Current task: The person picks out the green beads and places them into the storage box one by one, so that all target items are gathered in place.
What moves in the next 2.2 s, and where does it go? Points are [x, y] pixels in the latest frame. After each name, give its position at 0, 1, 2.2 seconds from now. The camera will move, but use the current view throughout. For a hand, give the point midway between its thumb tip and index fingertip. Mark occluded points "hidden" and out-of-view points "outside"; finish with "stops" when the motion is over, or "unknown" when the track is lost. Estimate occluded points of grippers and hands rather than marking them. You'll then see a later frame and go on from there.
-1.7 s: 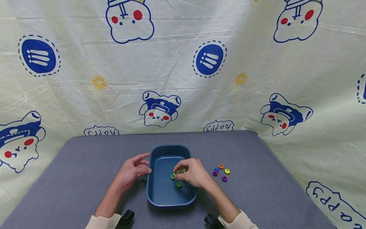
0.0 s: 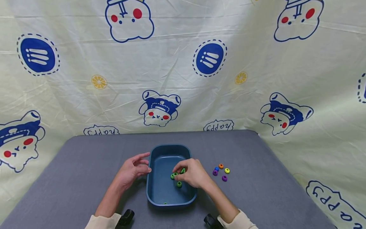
green bead: [176, 174] [173, 199] [173, 199]

